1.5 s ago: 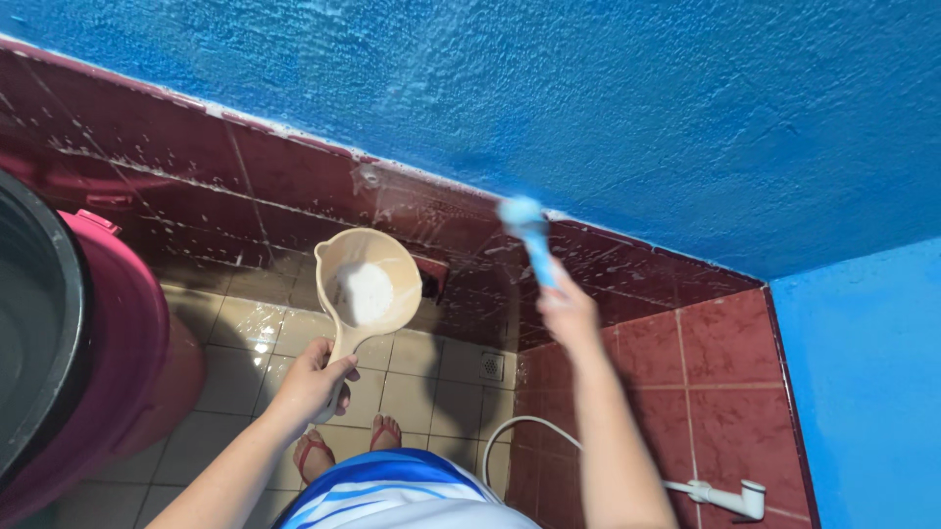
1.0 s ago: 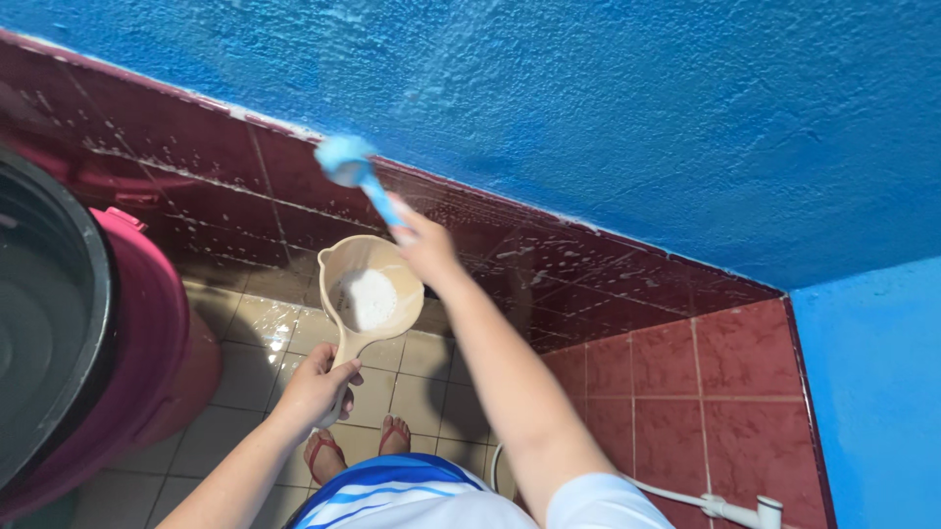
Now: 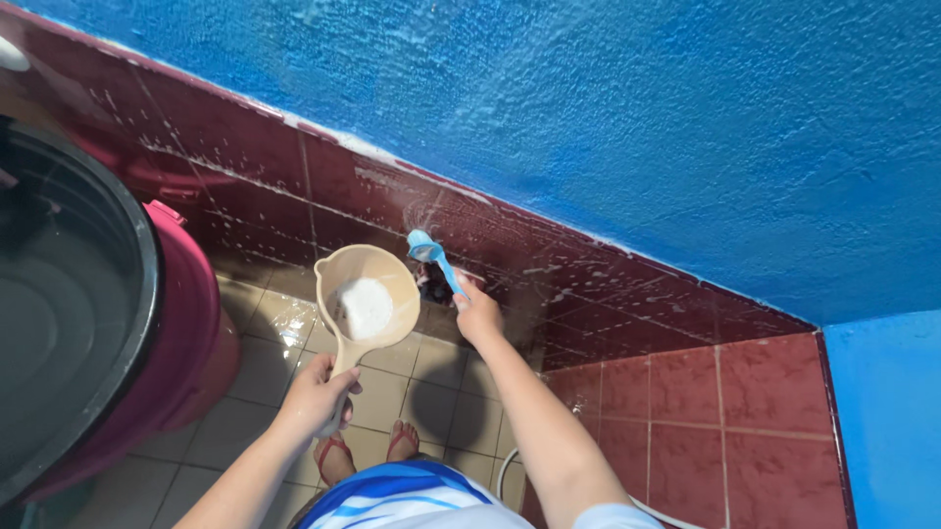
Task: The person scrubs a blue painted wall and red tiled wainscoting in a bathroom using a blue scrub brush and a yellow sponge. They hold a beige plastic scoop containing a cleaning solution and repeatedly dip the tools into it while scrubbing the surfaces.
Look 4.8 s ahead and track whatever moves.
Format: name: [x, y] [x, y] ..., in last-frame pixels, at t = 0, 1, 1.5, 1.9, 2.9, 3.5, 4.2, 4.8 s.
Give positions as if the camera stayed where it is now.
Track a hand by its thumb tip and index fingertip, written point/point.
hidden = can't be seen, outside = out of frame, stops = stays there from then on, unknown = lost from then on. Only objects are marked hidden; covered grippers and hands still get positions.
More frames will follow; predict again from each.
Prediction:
blue scrub brush: [438, 259] [491, 272] [549, 289] [534, 305] [588, 305] [675, 303] [630, 309] [679, 315]
beige plastic scoop: [365, 309] [406, 310] [474, 338] [483, 352] [534, 366] [547, 360] [555, 359] [533, 339]
left hand: [353, 372]/[349, 372] [388, 367]/[382, 367] [461, 393]/[456, 390] [475, 405]/[466, 397] [523, 420]/[516, 398] [533, 406]/[529, 391] [539, 407]/[536, 391] [519, 391]/[514, 373]
right hand: [455, 293]/[456, 265] [510, 315]/[514, 286] [566, 333]/[568, 306] [551, 335]/[550, 308] [609, 349]/[608, 321] [678, 356]/[678, 342] [633, 354]/[648, 329] [677, 362]/[684, 340]

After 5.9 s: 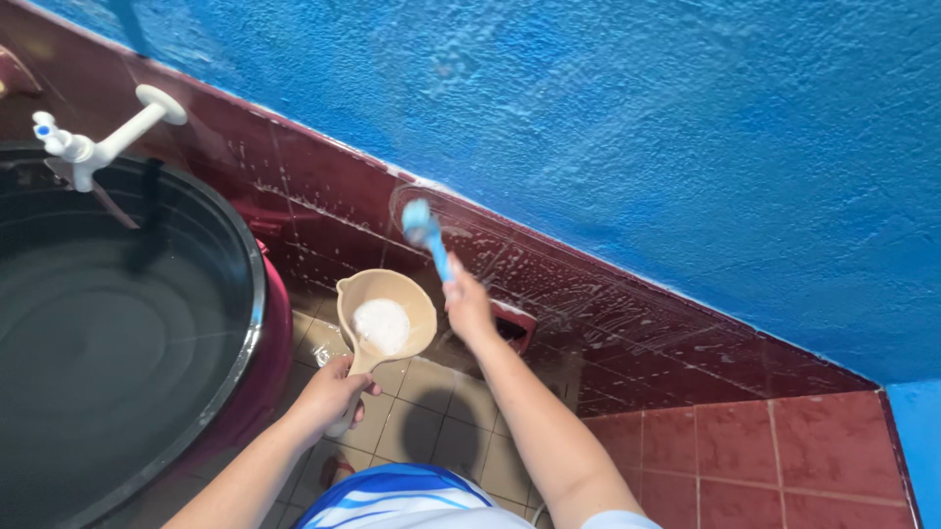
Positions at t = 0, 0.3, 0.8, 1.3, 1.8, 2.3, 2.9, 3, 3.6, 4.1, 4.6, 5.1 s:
blue scrub brush: [431, 238] [402, 225] [475, 293] [400, 259] [433, 269] [533, 319] [516, 270] [525, 259] [510, 259] [301, 162] [391, 199] [193, 69]
beige plastic scoop: [384, 322] [373, 322] [352, 327] [357, 334] [400, 340] [418, 346] [448, 344] [452, 339] [398, 287] [320, 276] [292, 244] [262, 246]
left hand: [368, 378]/[375, 372] [355, 378]/[363, 373] [338, 380]/[347, 376] [351, 387]/[357, 380] [395, 389]/[398, 380] [415, 396]/[415, 386] [444, 394]/[446, 389] [447, 391]/[447, 383] [402, 353]/[393, 332] [317, 336]/[317, 322] [275, 303]/[283, 291] [253, 305]/[261, 295]
right hand: [447, 282]/[449, 255] [424, 269]/[426, 240] [487, 330]/[490, 308] [414, 295]/[412, 276] [446, 307]/[444, 290] [541, 357]/[540, 339] [527, 319]/[525, 296] [537, 312]/[534, 288] [523, 320]/[524, 275] [317, 204]/[313, 170] [400, 257]/[405, 225] [227, 118]/[216, 78]

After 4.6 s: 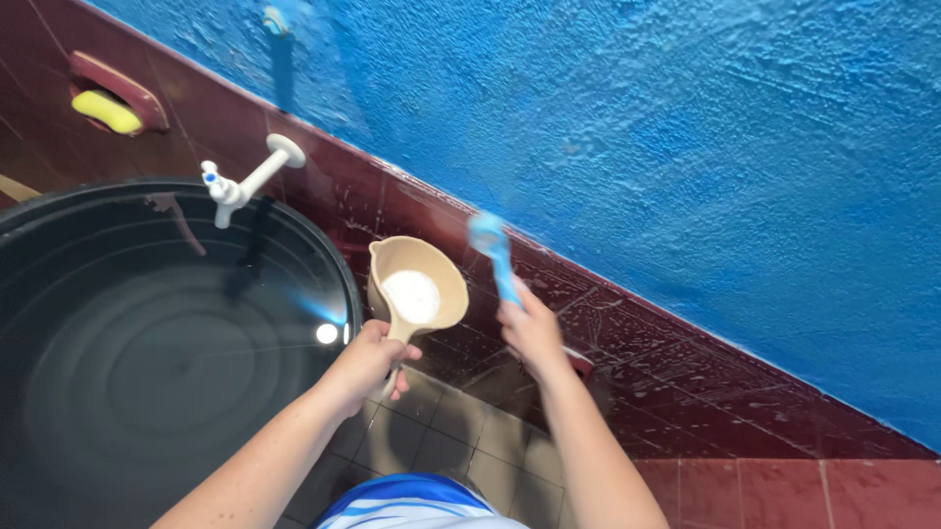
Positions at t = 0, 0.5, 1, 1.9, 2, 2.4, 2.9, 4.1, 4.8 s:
blue scrub brush: [498, 253] [342, 135] [347, 55] outside [319, 106] outside [348, 142] [667, 330] [831, 249]
beige plastic scoop: [416, 292] [391, 294] [404, 275] [368, 261] [366, 266] [346, 222] [306, 239] [533, 352] [621, 388]
left hand: [404, 347]/[403, 334] [386, 349]/[385, 337] [391, 330]/[389, 316] [363, 322]/[361, 308] [365, 326]/[362, 313] [349, 289]/[342, 274] [328, 293]/[331, 289] [523, 407]/[516, 390] [609, 443]/[596, 428]
right hand: [507, 307]/[507, 276] [363, 176]/[360, 143] [378, 106]/[375, 53] [337, 39]/outside [347, 137]/[346, 103] outside [381, 186]/[372, 156] [674, 392]/[687, 351] [805, 318]/[852, 280]

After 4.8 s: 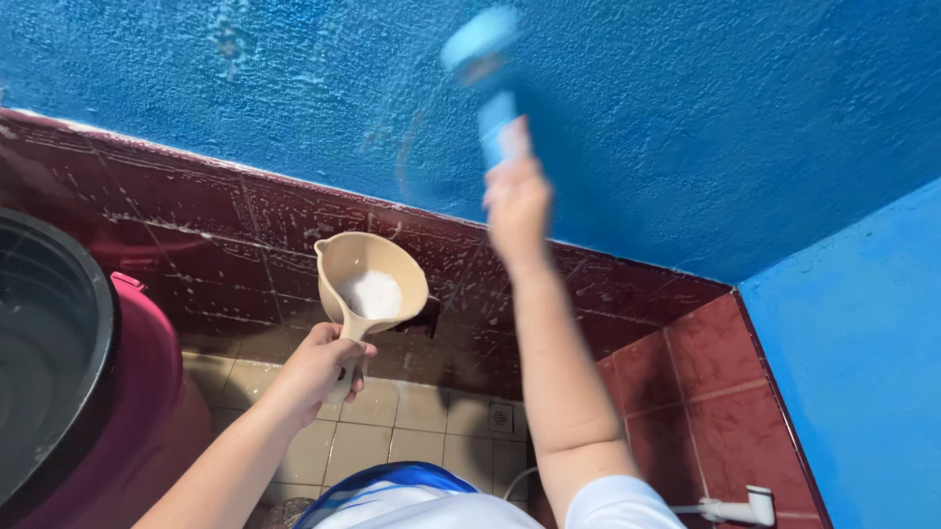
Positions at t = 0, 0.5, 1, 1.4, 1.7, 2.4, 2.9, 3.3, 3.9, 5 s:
blue scrub brush: [491, 91] [534, 225] [525, 265] [543, 270] [502, 265] [377, 232] [471, 262] [463, 301] [454, 316] [395, 341]
beige plastic scoop: [369, 291] [384, 309] [396, 322] [389, 330] [391, 327] [364, 333] [353, 340] [340, 343] [335, 351] [317, 370]
left hand: [360, 347]/[356, 338] [377, 355]/[372, 349] [392, 370]/[385, 360] [383, 377]/[380, 371] [384, 376]/[380, 371] [362, 387]/[357, 380] [357, 389]/[352, 384] [345, 394]/[341, 392] [343, 403]/[333, 398] [327, 423]/[318, 418]
right hand: [504, 170]/[517, 117] [544, 275]/[555, 240] [528, 313]/[542, 287] [533, 312]/[544, 291] [508, 309]/[522, 281] [403, 273]/[397, 246] [490, 300]/[489, 274] [482, 325]/[479, 305] [470, 334]/[467, 320] [408, 364]/[406, 352]

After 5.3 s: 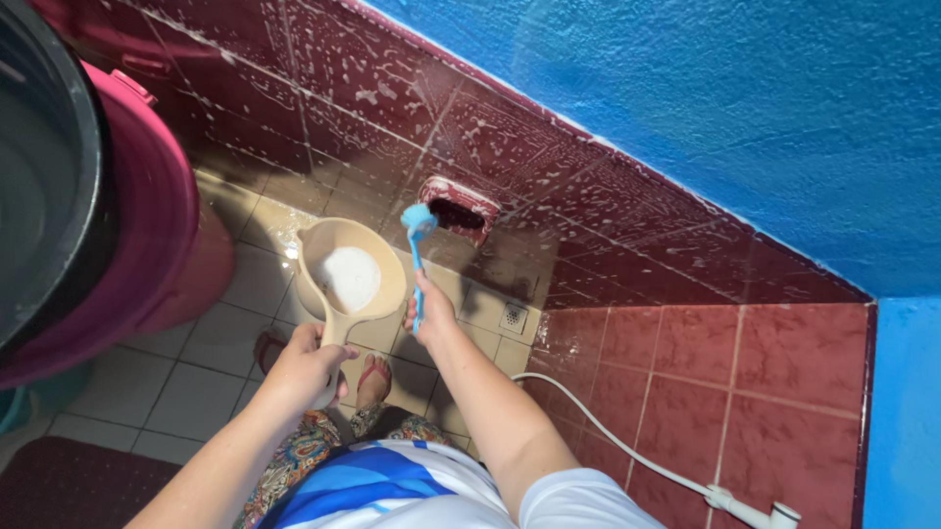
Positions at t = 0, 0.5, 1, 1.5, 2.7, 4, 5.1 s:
blue scrub brush: [416, 247] [435, 240] [427, 237] [463, 237] [666, 209] [805, 168] [606, 127]
beige plastic scoop: [350, 278] [350, 278] [351, 271] [362, 270] [433, 267] [476, 263] [415, 229]
left hand: [352, 350]/[341, 338] [354, 345]/[345, 335] [355, 332]/[347, 323] [362, 333]/[355, 324] [407, 340]/[403, 321] [444, 337]/[436, 317] [383, 307]/[378, 287]
right hand: [421, 271]/[415, 273] [444, 251]/[433, 257] [436, 242]/[432, 255] [465, 222]/[463, 226] [641, 260]/[684, 228] [752, 223]/[780, 201] [601, 182]/[605, 162]

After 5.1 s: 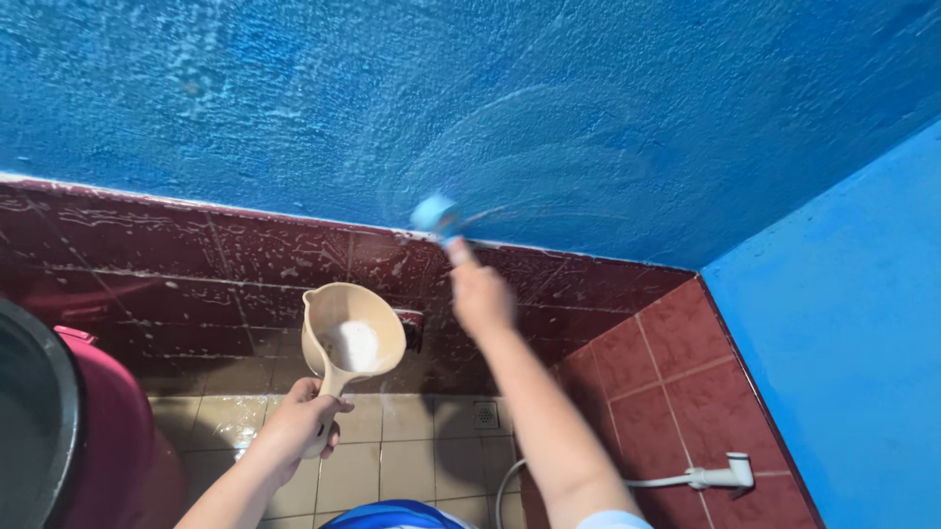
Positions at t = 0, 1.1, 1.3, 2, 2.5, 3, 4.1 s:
blue scrub brush: [447, 231] [332, 194] [339, 336] [446, 253] [527, 273] [675, 284] [716, 287]
beige plastic scoop: [350, 339] [314, 366] [318, 367] [395, 350] [463, 345] [520, 340] [546, 339]
left hand: [344, 404]/[336, 395] [311, 436]/[303, 424] [318, 437]/[310, 427] [384, 417]/[379, 407] [451, 403]/[446, 396] [507, 385]/[500, 382] [533, 380]/[526, 382]
right hand: [457, 262]/[458, 250] [353, 233]/[344, 203] [369, 353]/[350, 337] [462, 290]/[455, 263] [528, 302]/[527, 288] [664, 297]/[672, 281] [701, 305]/[710, 286]

